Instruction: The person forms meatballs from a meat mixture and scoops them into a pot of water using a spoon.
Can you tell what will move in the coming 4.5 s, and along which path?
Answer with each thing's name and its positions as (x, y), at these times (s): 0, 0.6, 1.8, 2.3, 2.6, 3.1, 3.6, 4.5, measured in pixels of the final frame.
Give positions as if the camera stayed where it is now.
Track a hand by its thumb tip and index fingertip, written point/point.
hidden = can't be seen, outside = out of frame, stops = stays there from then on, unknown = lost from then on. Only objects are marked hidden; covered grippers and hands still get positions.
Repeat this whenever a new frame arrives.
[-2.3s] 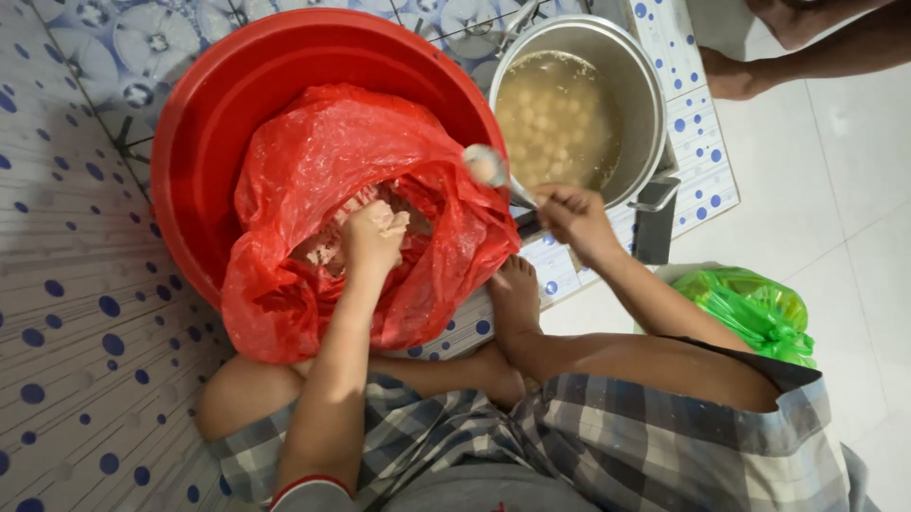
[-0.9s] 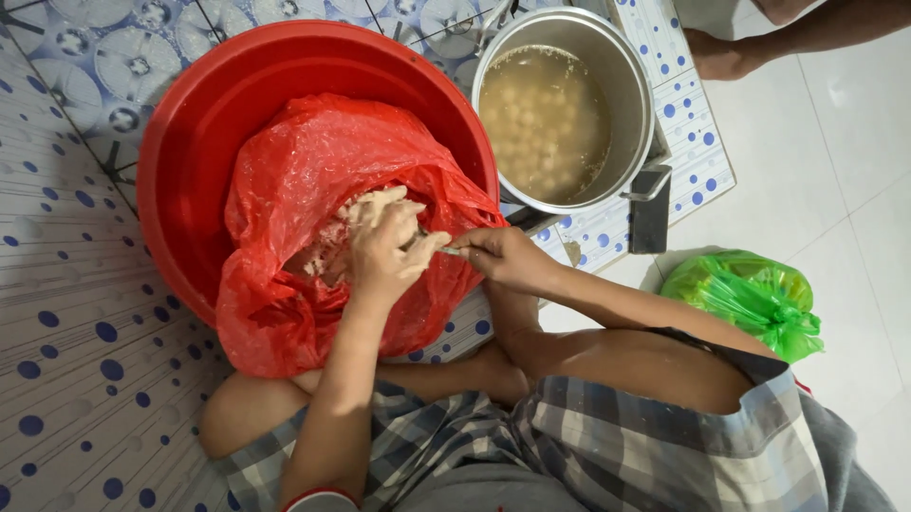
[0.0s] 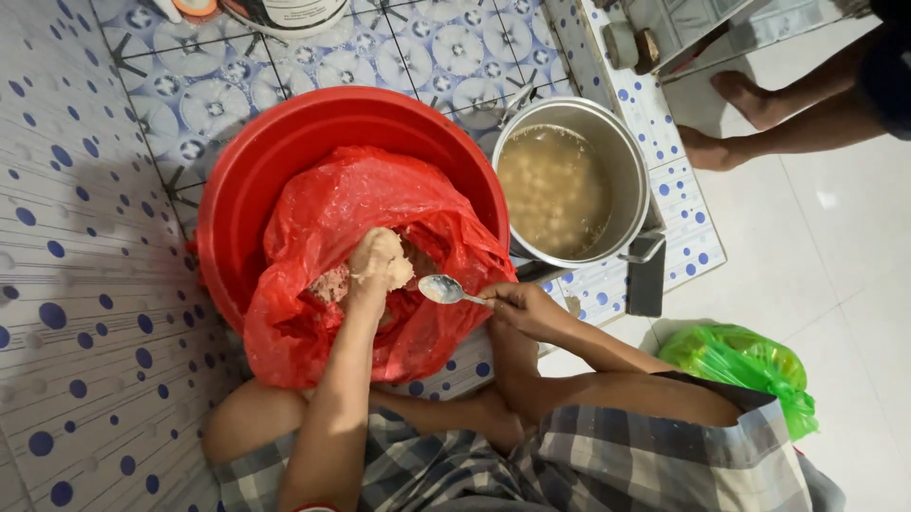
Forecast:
metal spoon: (458, 294) (461, 295) (463, 266) (419, 254) (416, 263) (440, 282) (552, 206) (439, 277)
handful of meat mixture: (393, 262) (397, 274) (391, 265) (412, 288) (414, 292) (408, 282) (402, 273) (399, 270)
meatball: hidden (379, 257) hidden (392, 271) (395, 269) (419, 276) (538, 205) hidden
left hand: (385, 244)/(397, 242) (413, 253)/(403, 266) (404, 245)/(404, 248) (429, 269)/(419, 272) (416, 267)/(413, 280) (420, 274)/(415, 266) (411, 267)/(404, 279) (412, 267)/(394, 245)
right hand: (491, 304)/(478, 304) (495, 306)/(484, 304) (498, 280)/(487, 274) (471, 279)/(446, 267) (462, 284)/(442, 273) (469, 288)/(463, 287) (567, 231)/(561, 223) (477, 297)/(459, 286)

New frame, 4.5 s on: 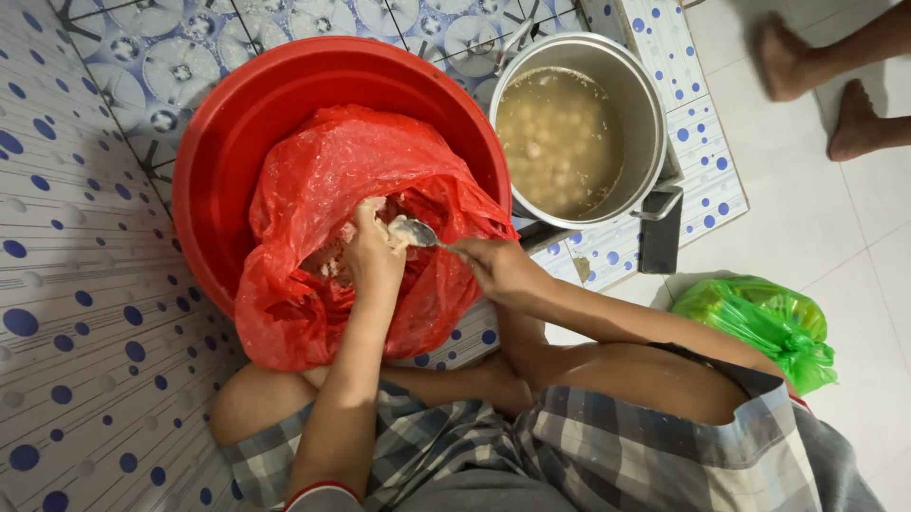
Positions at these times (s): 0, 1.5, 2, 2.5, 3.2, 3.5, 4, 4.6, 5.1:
metal spoon: (428, 239) (449, 254) (456, 251) (457, 250) (460, 250) (460, 251) (461, 251) (459, 251) (447, 218)
meatball: hidden hidden (376, 225) (379, 228) (384, 231) (386, 233) (380, 232) (374, 231) (393, 233)
left hand: (401, 227)/(380, 205) (437, 222)/(422, 219) (416, 219)/(397, 223) (405, 219)/(401, 214) (401, 236)/(399, 230) (415, 230)/(410, 225) (405, 221)/(411, 220) (402, 225)/(398, 233) (423, 225)/(410, 220)
right hand: (469, 259)/(451, 247) (478, 262)/(464, 260) (495, 265)/(483, 256) (495, 263)/(482, 256) (496, 266)/(484, 257) (497, 266)/(484, 258) (496, 267)/(485, 261) (494, 267)/(483, 260) (489, 246)/(477, 231)

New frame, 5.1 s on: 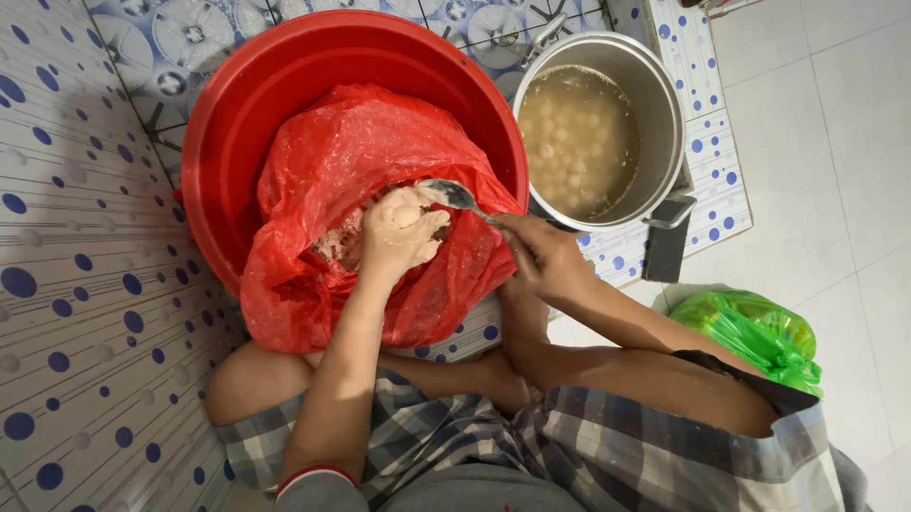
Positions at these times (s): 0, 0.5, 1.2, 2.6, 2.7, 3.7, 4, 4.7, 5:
metal spoon: (465, 203) (434, 208) (496, 192) (472, 242) (477, 240) (485, 241) stops
handful of meat mixture: (407, 213) (422, 238) (400, 214) (417, 199) (419, 195) (414, 217) (421, 216) (415, 218) (417, 226)
meatball: (406, 215) (405, 217) (475, 181) hidden hidden hidden hidden hidden hidden
left hand: (437, 209)/(424, 203) (436, 213)/(425, 221) (415, 217)/(411, 225) (465, 214)/(452, 204) (464, 220)/(456, 211) (435, 209)/(424, 215) (448, 215)/(437, 218) (437, 207)/(434, 208) (436, 222)/(431, 221)
right hand: (506, 235)/(495, 219) (486, 239)/(468, 224) (530, 217)/(520, 212) (499, 251)/(485, 250) (499, 248)/(484, 250) (517, 258)/(507, 256) stops

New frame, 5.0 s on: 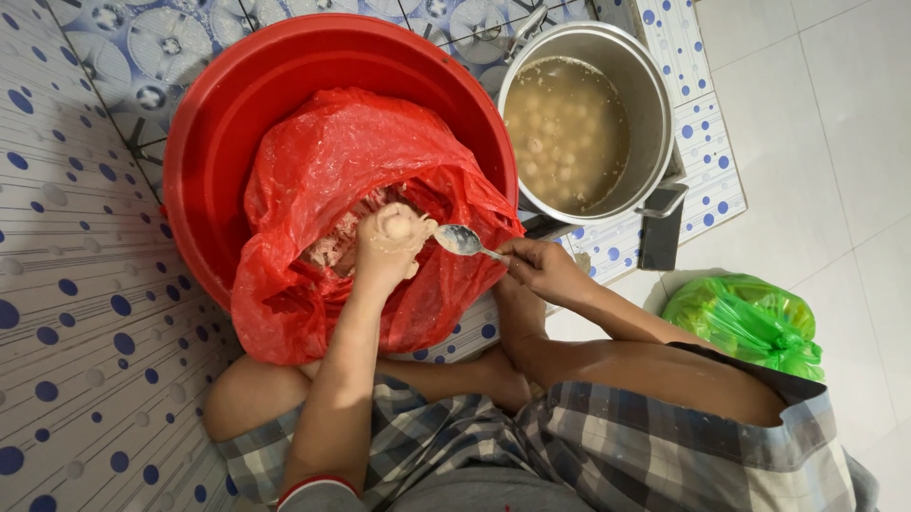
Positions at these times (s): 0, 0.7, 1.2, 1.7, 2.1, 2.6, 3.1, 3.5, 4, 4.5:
metal spoon: (474, 246) (475, 209) (440, 210) (449, 236) (537, 162) (560, 114) (457, 271) (492, 288) (526, 235) (594, 250)
handful of meat mixture: (406, 232) (404, 216) (421, 237) (408, 230) (400, 225) (393, 227) (421, 250) (396, 265) (310, 269) (327, 272)
meatball: (396, 225) (404, 221) (407, 226) (423, 231) (519, 157) hidden hidden hidden hidden hidden
left hand: (425, 227)/(419, 225) (438, 215)/(425, 200) (437, 220)/(431, 231) (417, 237)/(415, 231) (419, 230)/(409, 233) (416, 215)/(390, 233) (402, 223)/(417, 234) (399, 266)/(397, 245) (352, 241)/(338, 263) (362, 263)/(346, 251)
right hand: (507, 262)/(496, 260) (511, 235)/(498, 223) (486, 240)/(469, 222) (479, 250)/(466, 254) (560, 195)/(555, 184) (576, 149)/(569, 139) (498, 270)/(481, 270) (536, 291)/(520, 289) (574, 249)/(558, 240) (643, 276)/(626, 265)

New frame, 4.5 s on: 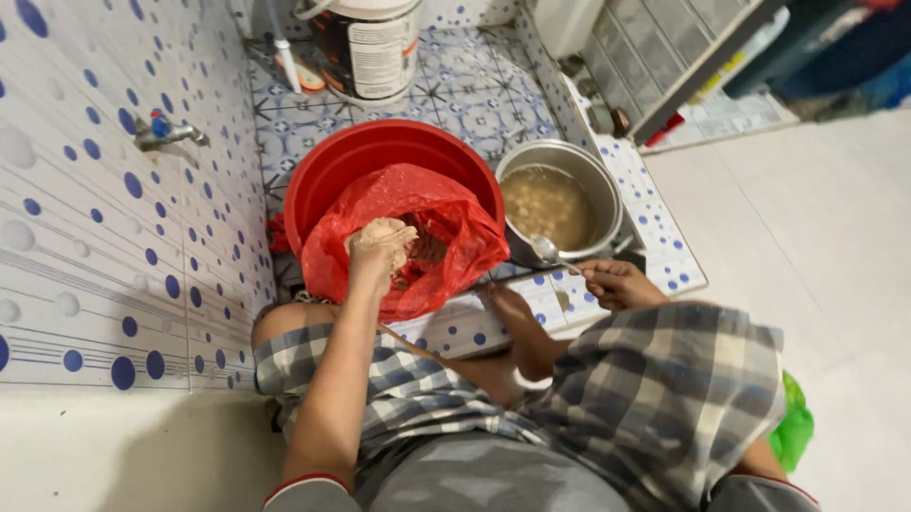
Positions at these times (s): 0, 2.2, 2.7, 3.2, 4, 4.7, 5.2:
metal spoon: (554, 256) hidden hidden hidden (484, 181) (478, 208) (481, 203)
handful of meat mixture: (387, 236) (406, 254) (416, 256) (407, 235) (430, 242) (436, 248) (432, 238)
meatball: hidden hidden (406, 247) (411, 243) (420, 237) stops
left hand: (408, 234)/(400, 225) (422, 247)/(412, 248) (431, 249)/(412, 253) (425, 216)/(413, 227) (447, 239)/(442, 241) (448, 243)/(442, 243) (454, 231)/(447, 225)

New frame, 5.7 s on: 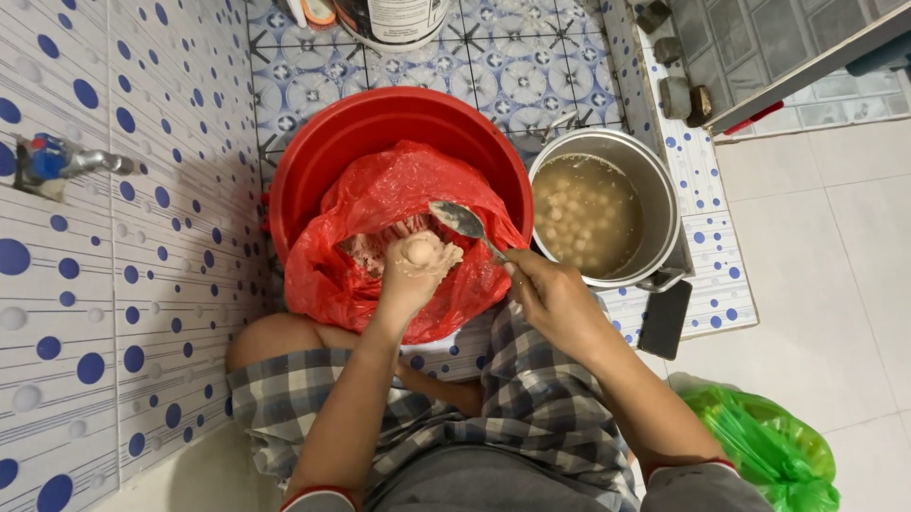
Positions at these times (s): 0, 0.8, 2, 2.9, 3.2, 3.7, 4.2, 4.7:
metal spoon: (474, 229) (465, 238) (609, 248) (463, 299) (457, 289) (431, 299) (468, 262) (478, 258)
handful of meat mixture: (434, 259) (440, 261) (420, 261) (431, 253) (419, 253) (410, 266) (382, 261) (379, 262)
left hand: (448, 257)/(442, 253) (463, 258)/(450, 249) (434, 261)/(432, 263) (456, 260)/(463, 249) (410, 244)/(424, 245) (395, 240)/(406, 242) (385, 237)/(386, 237) (403, 245)/(385, 260)
right hand: (511, 269)/(496, 258) (509, 276)/(500, 263) (616, 266)/(621, 270) (484, 300)/(476, 309) (485, 305)/(477, 300) (475, 326)/(458, 310) (494, 294)/(486, 284) (497, 285)/(488, 278)

